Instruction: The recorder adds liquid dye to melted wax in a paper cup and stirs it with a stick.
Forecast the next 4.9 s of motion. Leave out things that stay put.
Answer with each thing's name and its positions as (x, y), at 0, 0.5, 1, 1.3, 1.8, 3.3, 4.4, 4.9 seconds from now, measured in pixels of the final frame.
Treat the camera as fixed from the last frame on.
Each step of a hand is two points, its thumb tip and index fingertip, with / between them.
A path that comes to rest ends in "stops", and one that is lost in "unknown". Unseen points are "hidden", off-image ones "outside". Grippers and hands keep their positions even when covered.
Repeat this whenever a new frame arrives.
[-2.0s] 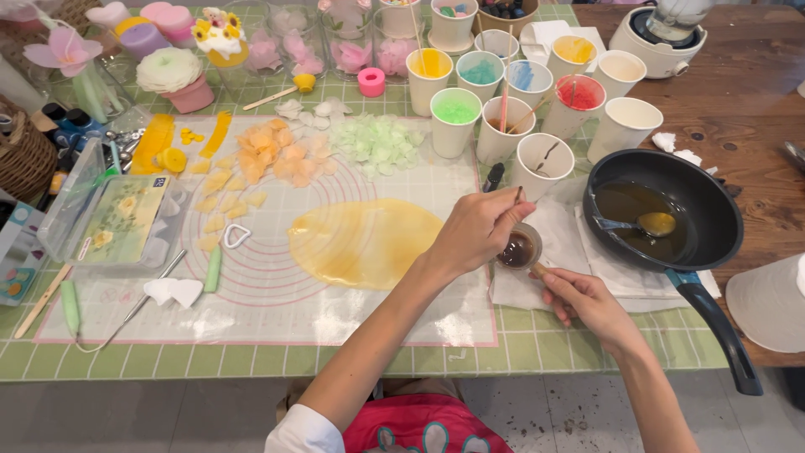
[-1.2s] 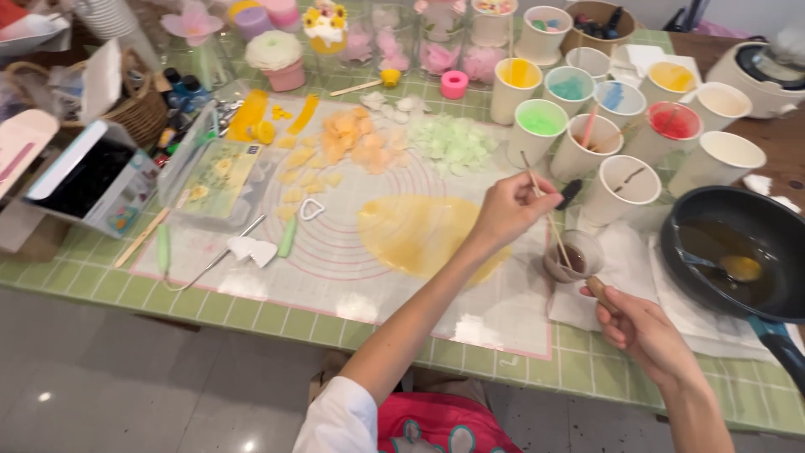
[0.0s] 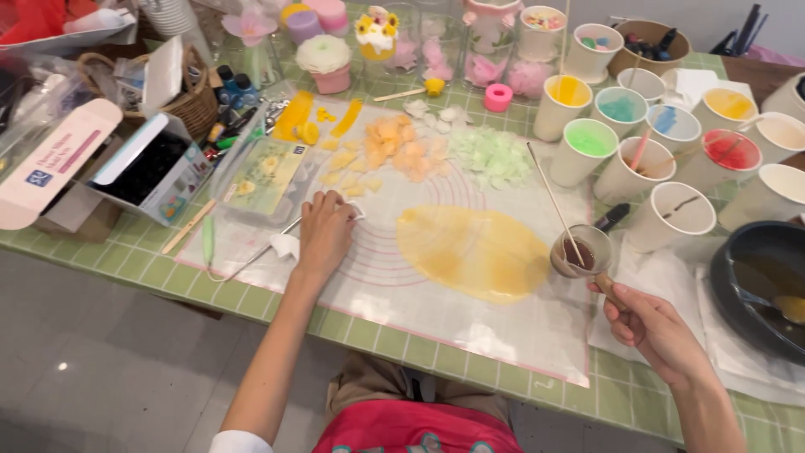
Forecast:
small glass cup with wooden handle: (581, 253) (517, 215) (453, 196) (437, 188) (432, 187) (441, 193) stops
thin wooden stirring stick: (556, 204) (487, 171) (416, 156) (401, 150) (393, 151) (403, 158) stops
white heart-shaped cutter: (356, 211) (234, 239) (217, 230) stops
white petal-shaped molds: (284, 245) (284, 245) (298, 249) (264, 232) (242, 219) stops
light green craft tool: (324, 232) (324, 232) (324, 232) (324, 232) (323, 223) (202, 218) stops
left hand: (352, 225)/(353, 217) (239, 253)/(236, 248) (312, 260)/(306, 236) (282, 249)/(279, 227) (335, 236)/(317, 229) (331, 200)/(330, 196) (368, 181)/(364, 168) (350, 153)/(344, 146)
right hand: (621, 288)/(592, 291) (554, 243)/(530, 249) (490, 220)/(469, 226) (474, 208)/(454, 219) (466, 209)/(449, 217) (475, 216)/(455, 225) stops

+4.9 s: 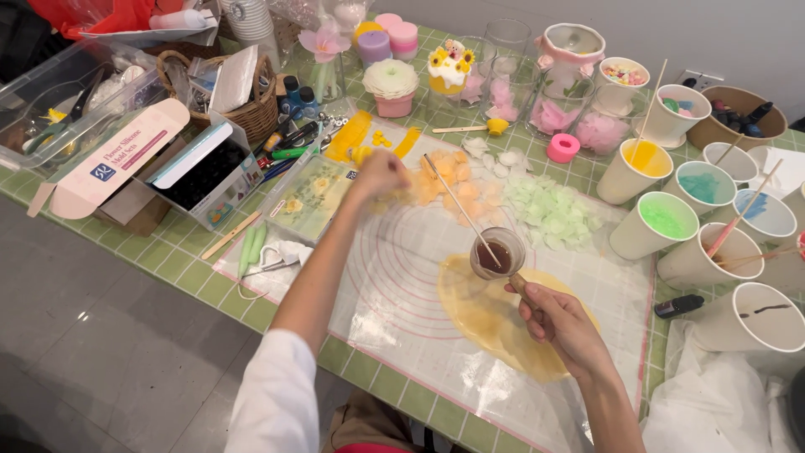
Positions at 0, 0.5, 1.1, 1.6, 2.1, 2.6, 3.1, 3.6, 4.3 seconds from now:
small glass cup with wooden handle: (498, 254) (496, 255) (498, 254) (498, 252) (496, 253) (445, 246) (423, 233) (417, 230) (413, 229)
thin wooden stirring stick: (462, 210) (460, 211) (461, 210) (461, 208) (457, 208) (410, 229) (356, 252) (354, 265) (353, 268)
pale yellow wax petals: (395, 195) (400, 185) (399, 184) (406, 184) (414, 182) (397, 181) stops
left hand: (406, 185)/(401, 176) (393, 163)/(393, 153) (375, 191)/(382, 177) (389, 199)/(394, 191) (410, 199)/(415, 194) (398, 211)/(407, 218) (350, 251)/(361, 255) (354, 264)/(361, 263) (351, 270)/(359, 269)
right hand: (532, 287)/(507, 290) (532, 287)/(508, 293) (534, 288)/(509, 292) (534, 286)/(508, 289) (530, 286)/(504, 290) (479, 275)/(461, 280) (454, 255)/(444, 256) (448, 249)/(440, 249) (443, 249)/(435, 246)

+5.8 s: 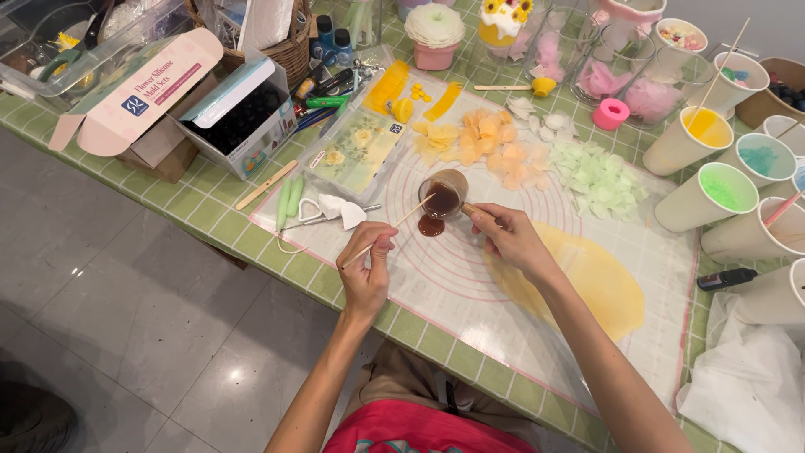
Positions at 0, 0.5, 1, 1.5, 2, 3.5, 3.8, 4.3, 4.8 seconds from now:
small glass cup with wooden handle: (443, 195) (443, 195) (438, 192) (435, 189) (431, 193) (442, 217) (434, 216) (427, 216) (425, 215)
thin wooden stirring stick: (389, 230) (390, 231) (388, 230) (387, 230) (387, 230) (381, 248) (377, 250) stops
left hand: (386, 234)/(393, 232) (388, 233)/(394, 232) (385, 233)/(393, 233) (383, 233)/(392, 233) (382, 234)/(392, 234) (379, 250)/(388, 246) (374, 255)/(382, 251) (369, 258)/(378, 255) (368, 259)/(378, 256)
right hand: (475, 217)/(465, 212) (474, 216)/(465, 212) (469, 213)/(460, 209) (468, 210)/(459, 206) (465, 214)/(455, 209) (478, 242)/(467, 237) (469, 241)/(459, 233) (460, 239)/(451, 231) (459, 239)/(450, 230)

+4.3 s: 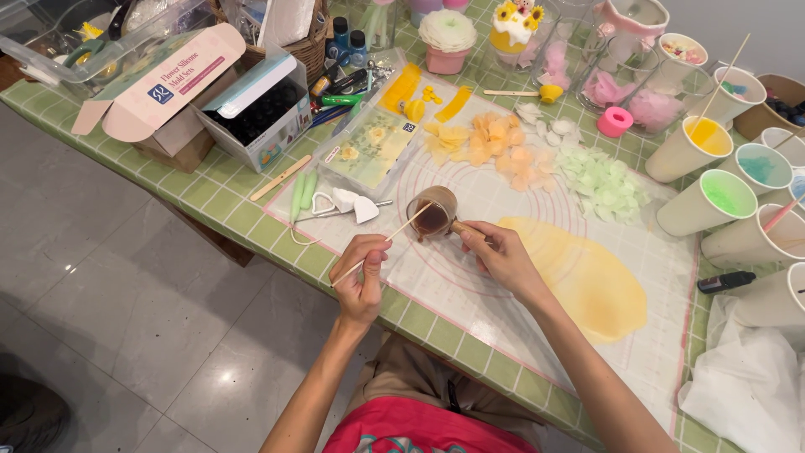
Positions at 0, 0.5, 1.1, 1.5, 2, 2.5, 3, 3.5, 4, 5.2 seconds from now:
left hand: (378, 248)/(386, 246) (377, 249)/(386, 246) (381, 248)/(390, 246) (382, 249)/(390, 247) (383, 249)/(391, 247) (390, 250)/(399, 247) (389, 253)/(399, 250) (384, 254)/(393, 251) (379, 258)/(387, 254) (396, 253)/(404, 248)
right hand: (465, 235)/(455, 227) (463, 234)/(454, 226) (471, 237)/(462, 227) (465, 235)/(456, 225) (466, 239)/(457, 229) (478, 241)/(469, 230) (477, 245)/(468, 234) (464, 239)/(456, 227) (460, 244)/(452, 232) (480, 237)/(472, 226)

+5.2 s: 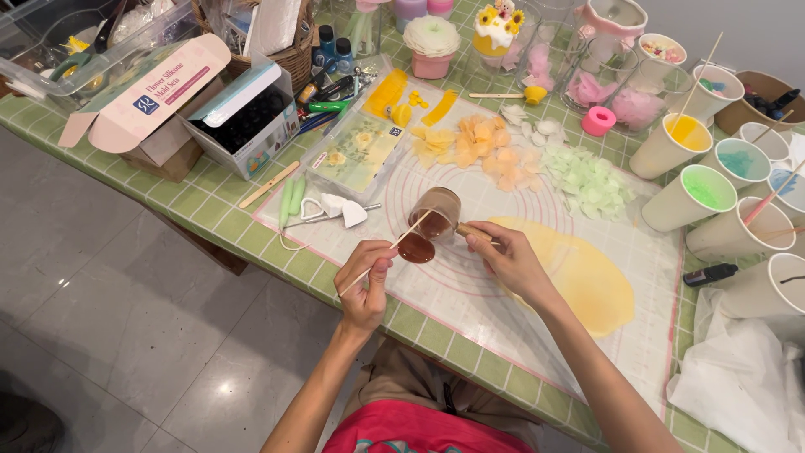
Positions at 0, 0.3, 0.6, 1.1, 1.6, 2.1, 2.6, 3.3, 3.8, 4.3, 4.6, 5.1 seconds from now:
small glass cup with wooden handle: (435, 214) (425, 209) (415, 211) (419, 210) (438, 191) (436, 193) (431, 193) (436, 190) (434, 196) (434, 195) stops
thin wooden stirring stick: (385, 253) (378, 252) (371, 254) (373, 243) (388, 219) (388, 224) (382, 225) (382, 225) (382, 232) (374, 247) (389, 246) (398, 249)
left hand: (386, 256)/(394, 251) (378, 255)/(386, 252) (371, 256)/(379, 253) (372, 241)/(381, 239) (387, 216)/(397, 217) (389, 224)/(395, 222) (384, 224)/(392, 222) (383, 223)/(392, 221) (384, 231)/(393, 228) (375, 244)/(380, 249) (389, 244)/(391, 248) (401, 248)/(399, 254)
right hand: (470, 239)/(462, 228) (459, 235)/(452, 224) (450, 235)/(443, 222) (456, 229)/(442, 226) (470, 214)/(460, 210) (466, 217)/(460, 207) stops

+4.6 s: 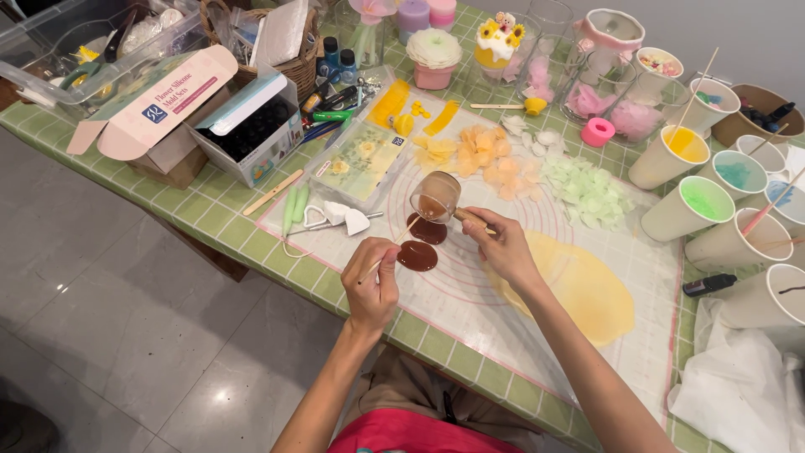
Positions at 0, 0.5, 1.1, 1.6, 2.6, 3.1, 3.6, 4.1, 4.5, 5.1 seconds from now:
small glass cup with wooden handle: (436, 198) (439, 194) (443, 190) (496, 194) (718, 365) (754, 369) (757, 378) (744, 376) stops
thin wooden stirring stick: (392, 248) (402, 252) (417, 240) (419, 234) (749, 280) outside outside outside outside outside
left hand: (393, 246)/(394, 250) (404, 250)/(403, 256) (418, 247)/(415, 251) (413, 244)/(414, 243) (707, 260)/(715, 260) outside outside outside outside outside
right hand: (464, 224)/(461, 212) (464, 222)/(462, 210) (471, 218)/(466, 208) (530, 220)/(505, 227) (744, 414)/(699, 396) (773, 420)/(727, 401) (754, 412)/(712, 398) (765, 419)/(725, 409) (774, 433)/(770, 442) outside

